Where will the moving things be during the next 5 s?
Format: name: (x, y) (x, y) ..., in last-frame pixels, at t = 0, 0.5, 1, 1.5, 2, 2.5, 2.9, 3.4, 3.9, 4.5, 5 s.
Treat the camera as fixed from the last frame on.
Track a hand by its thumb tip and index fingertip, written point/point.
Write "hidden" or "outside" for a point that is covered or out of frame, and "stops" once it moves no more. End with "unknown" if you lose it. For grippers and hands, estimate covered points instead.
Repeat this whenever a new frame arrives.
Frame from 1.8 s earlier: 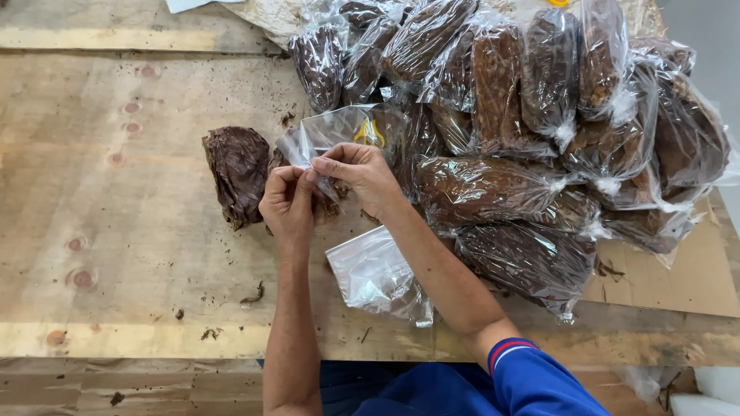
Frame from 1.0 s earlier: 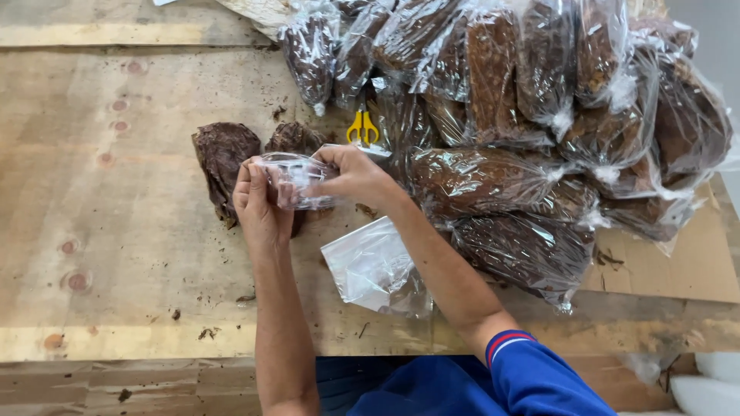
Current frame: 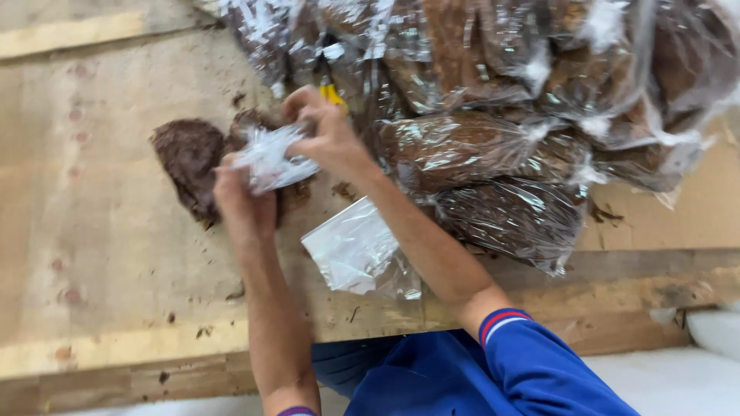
clear plastic bag: (275, 158) (295, 160) (315, 107) (319, 114) (300, 103) (267, 93) (202, 87) (205, 98) (210, 102) (242, 109) (190, 144)
folded bundle of brown tobacco leaves: (252, 133) (252, 133) (252, 133) (264, 169) (219, 174) (280, 166) (248, 182) (245, 188) (255, 179) (262, 168) (216, 183)
left hand: (239, 160)/(248, 156) (258, 165)/(271, 166) (270, 162)/(223, 159) (275, 162)/(243, 164) (242, 177)/(188, 145) (304, 166)/(272, 139) (267, 160)/(209, 136) (238, 162)/(201, 152) (258, 156)/(213, 150) (264, 158)/(211, 146) (198, 162)/(179, 159)
right hand: (292, 153)/(281, 119) (322, 148)/(319, 127) (329, 97)/(325, 72) (328, 103)/(326, 71) (327, 115)/(297, 69) (305, 142)/(254, 130) (262, 166)/(220, 179) (274, 128)/(277, 123) (251, 176)/(237, 149) (261, 196)/(261, 193) (254, 199)/(222, 147)

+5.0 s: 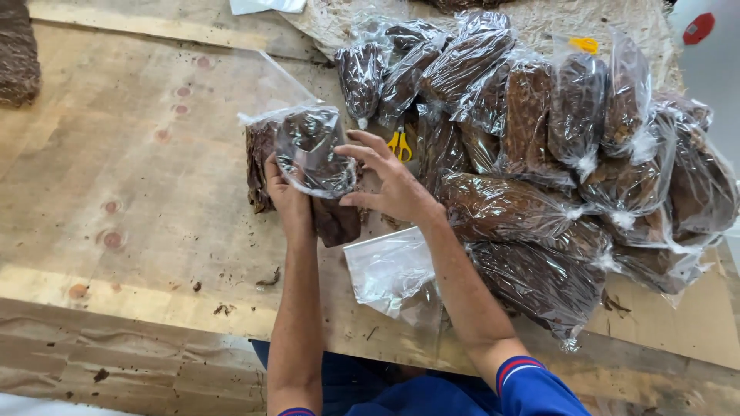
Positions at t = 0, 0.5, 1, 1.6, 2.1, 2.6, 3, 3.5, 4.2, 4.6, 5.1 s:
clear plastic bag: (310, 139) (301, 129) (312, 139) (351, 147) (355, 167) (341, 167) (339, 167) (365, 149) (363, 164) (333, 170) (327, 182)
folded bundle of brown tobacco leaves: (321, 173) (317, 167) (329, 171) (354, 171) (362, 190) (344, 184) (340, 182) (358, 169) (360, 182) (337, 182) (337, 194)
left hand: (307, 155)/(290, 149) (298, 150)/(293, 150) (292, 156)/(290, 157) (325, 174)/(319, 169) (338, 197)/(337, 185) (361, 220)/(351, 206) (339, 210)/(331, 204) (353, 219)/(342, 199) (358, 228)/(354, 216) (342, 232)/(330, 221) (346, 234)/(334, 214)
right hand: (339, 198)/(337, 148) (340, 173)/(346, 169) (345, 206)/(359, 203) (361, 204)/(392, 208) (373, 208)/(403, 213) (365, 222)/(391, 230) (367, 241)/(375, 244) (353, 190)/(355, 176) (331, 228)/(329, 226) (373, 189)/(372, 177) (366, 193)/(360, 194)

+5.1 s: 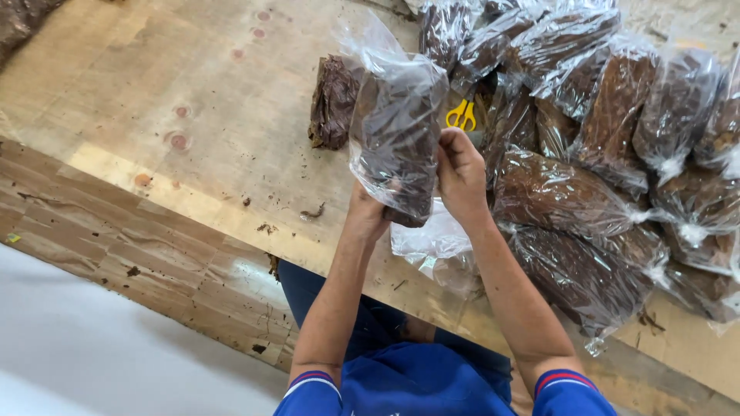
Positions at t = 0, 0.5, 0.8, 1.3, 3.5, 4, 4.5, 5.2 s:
clear plastic bag: (397, 125) (398, 124) (411, 114) (389, 159) (392, 224) (433, 228) (458, 204) (438, 99)
folded bundle of brown tobacco leaves: (400, 141) (395, 133) (411, 128) (393, 154) (393, 229) (446, 222) (478, 199) (440, 123)
left hand: (401, 181)/(393, 160) (401, 170)/(397, 156) (410, 184)/(408, 191) (397, 196)/(383, 194) (388, 253)/(357, 224) (420, 253)/(398, 215) (344, 242)/(291, 206) (431, 93)/(424, 79)
right hand: (433, 144)/(427, 143) (431, 187)/(430, 182) (403, 205)/(418, 166) (382, 236)/(381, 229) (572, 288)/(569, 260) (422, 242)/(435, 220) (471, 203)/(470, 189) (435, 169)/(451, 108)

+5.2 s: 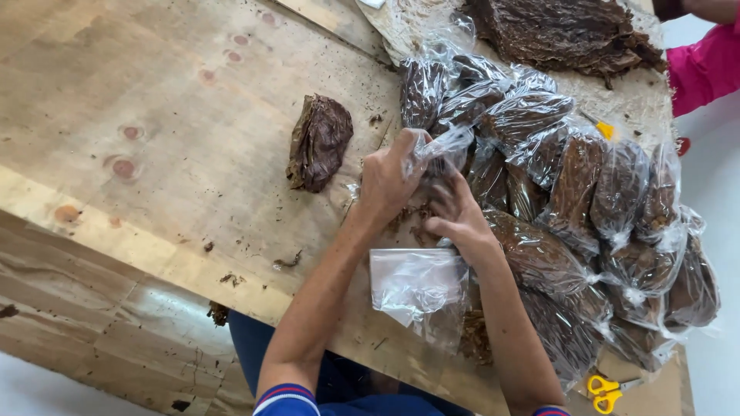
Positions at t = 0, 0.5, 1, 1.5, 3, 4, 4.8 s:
clear plastic bag: (434, 162) (393, 214) (393, 208) (408, 197) (382, 210) (397, 204) (380, 216)
folded bundle of brown tobacco leaves: (434, 185) (384, 230) (386, 220) (397, 206) (377, 217) (390, 209) (375, 219)
left hand: (429, 157)/(424, 143) (421, 182)/(419, 166) (410, 186)/(414, 143) (412, 219)/(406, 194) (388, 221)/(388, 207) (361, 227)/(373, 189) (437, 222)/(415, 162)
right hand: (426, 229)/(440, 169) (386, 215)/(382, 185) (406, 177)/(394, 176) (453, 149)/(436, 154) (419, 161)/(407, 172) (464, 154)/(447, 176) (429, 164)/(415, 181)

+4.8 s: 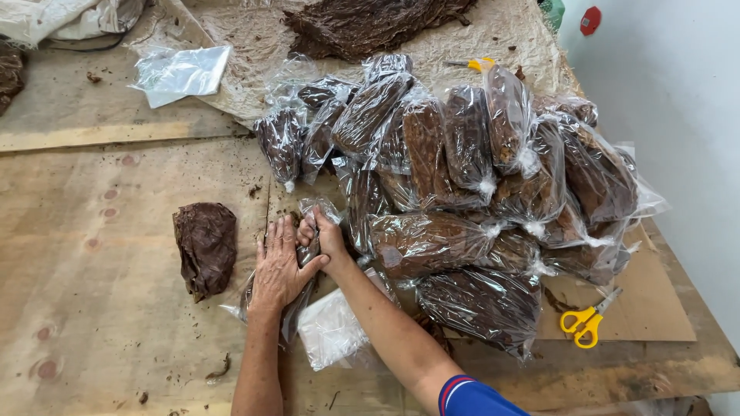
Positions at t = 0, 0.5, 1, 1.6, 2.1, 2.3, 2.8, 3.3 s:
clear plastic bag: (289, 277) (286, 274) (286, 277) (286, 275) (263, 293) (260, 302) (240, 340) (232, 355)
folded bundle of brown tobacco leaves: (286, 283) (283, 279) (283, 283) (284, 281) (267, 302) (263, 308) (239, 351) (232, 367)
left hand: (331, 259)/(289, 216) (331, 258)/(282, 216) (329, 258)/(286, 215) (310, 248)/(279, 211) (279, 268)/(284, 247) (260, 262)/(267, 256) (220, 259)/(228, 259) (238, 280)/(221, 289)
right hand: (318, 203)/(313, 224) (298, 210)/(304, 228) (319, 201)/(313, 222) (315, 199)/(308, 222) (234, 257)/(244, 277) (234, 275)/(242, 287) (236, 286)/(244, 297) (222, 308)/(223, 323)

